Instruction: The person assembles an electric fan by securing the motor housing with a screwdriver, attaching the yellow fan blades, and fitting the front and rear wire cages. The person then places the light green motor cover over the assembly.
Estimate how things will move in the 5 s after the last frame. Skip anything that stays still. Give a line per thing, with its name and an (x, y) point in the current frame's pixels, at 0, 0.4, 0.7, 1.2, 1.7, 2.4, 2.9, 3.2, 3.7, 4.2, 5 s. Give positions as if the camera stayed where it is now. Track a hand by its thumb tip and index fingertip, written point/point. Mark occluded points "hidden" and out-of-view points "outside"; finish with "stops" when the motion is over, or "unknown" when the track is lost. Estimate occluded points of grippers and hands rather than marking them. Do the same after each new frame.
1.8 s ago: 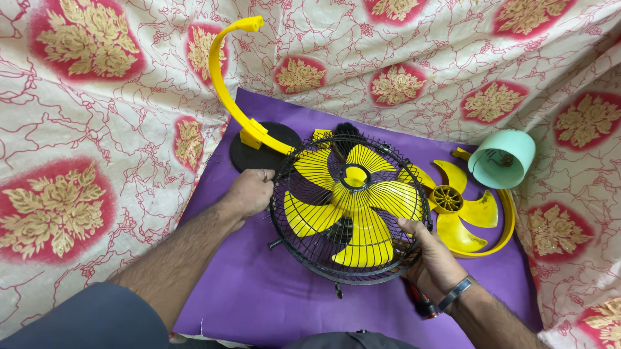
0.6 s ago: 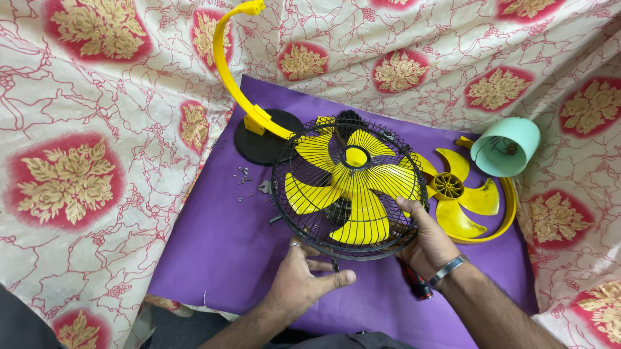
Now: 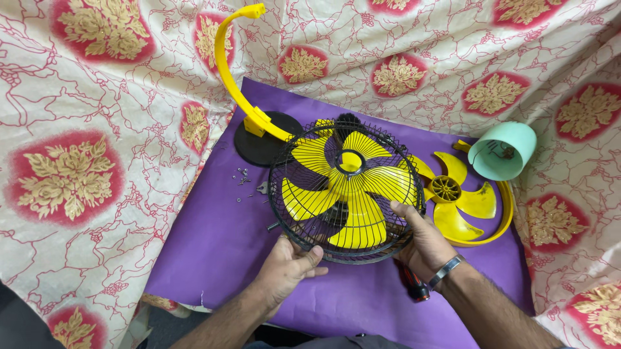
left hand: (321, 245)/(314, 235) (318, 229)/(315, 215) (301, 200)/(316, 204) (302, 204)/(305, 202) (282, 159)/(292, 174) (286, 169)/(295, 177) (284, 147)/(297, 157) (293, 148)/(310, 158) (312, 164)/(323, 168) (308, 155)/(327, 162) (283, 157)/(321, 174)
right hand: (394, 205)/(383, 201) (400, 205)/(392, 200) (440, 202)/(411, 206) (434, 202)/(411, 207) (418, 201)/(400, 205) (460, 197)/(447, 207) (429, 226)/(434, 217) (450, 186)/(422, 200) (422, 196)/(408, 199) (423, 189)/(400, 192) (426, 179)/(447, 180)

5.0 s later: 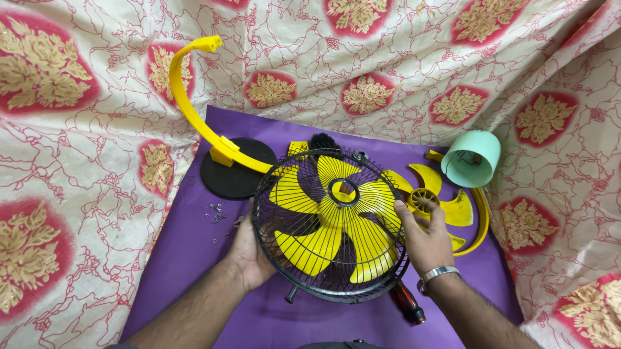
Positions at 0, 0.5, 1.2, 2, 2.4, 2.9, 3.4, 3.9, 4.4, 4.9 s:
black fan cage with yellow blades and motor: (332, 224) (347, 214) (370, 176) (336, 232) (338, 245) (345, 246) (343, 247) (343, 246) (342, 249) (340, 250)
light green motor cover: (472, 158) (472, 158) (472, 158) (472, 158) (472, 158) (472, 158) (474, 159) (466, 149) (367, 203) (351, 209)
left hand: (253, 198)/(295, 209) (286, 184)/(325, 200) (312, 173)/(314, 183) (343, 189)/(293, 157) (359, 220)/(322, 185) (370, 257)/(323, 192) (357, 265)/(316, 203) (355, 261)/(315, 203) (325, 245)/(309, 200) (322, 209)/(319, 201)
right hand: (400, 204)/(420, 201) (384, 205)/(390, 186) (423, 163)/(400, 161) (352, 244)/(330, 245) (389, 258)/(365, 254) (461, 219)/(450, 224) (497, 148)/(484, 169) (494, 137)/(466, 139) (347, 250)/(409, 172) (338, 258)/(388, 173)

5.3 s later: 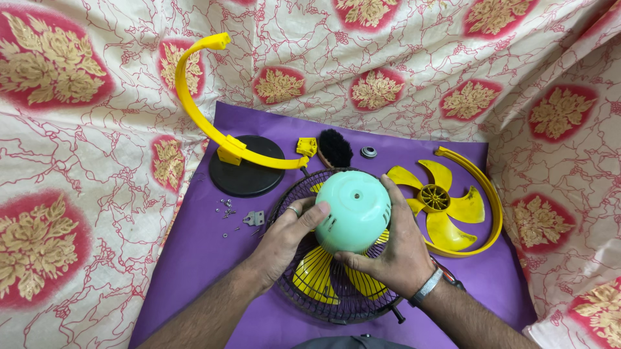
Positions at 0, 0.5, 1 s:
left hand: (323, 207)/(321, 205) (324, 214)/(318, 211) (307, 218)/(293, 200)
right hand: (340, 260)/(388, 178) (337, 266)/(385, 187) (383, 253)/(435, 188)

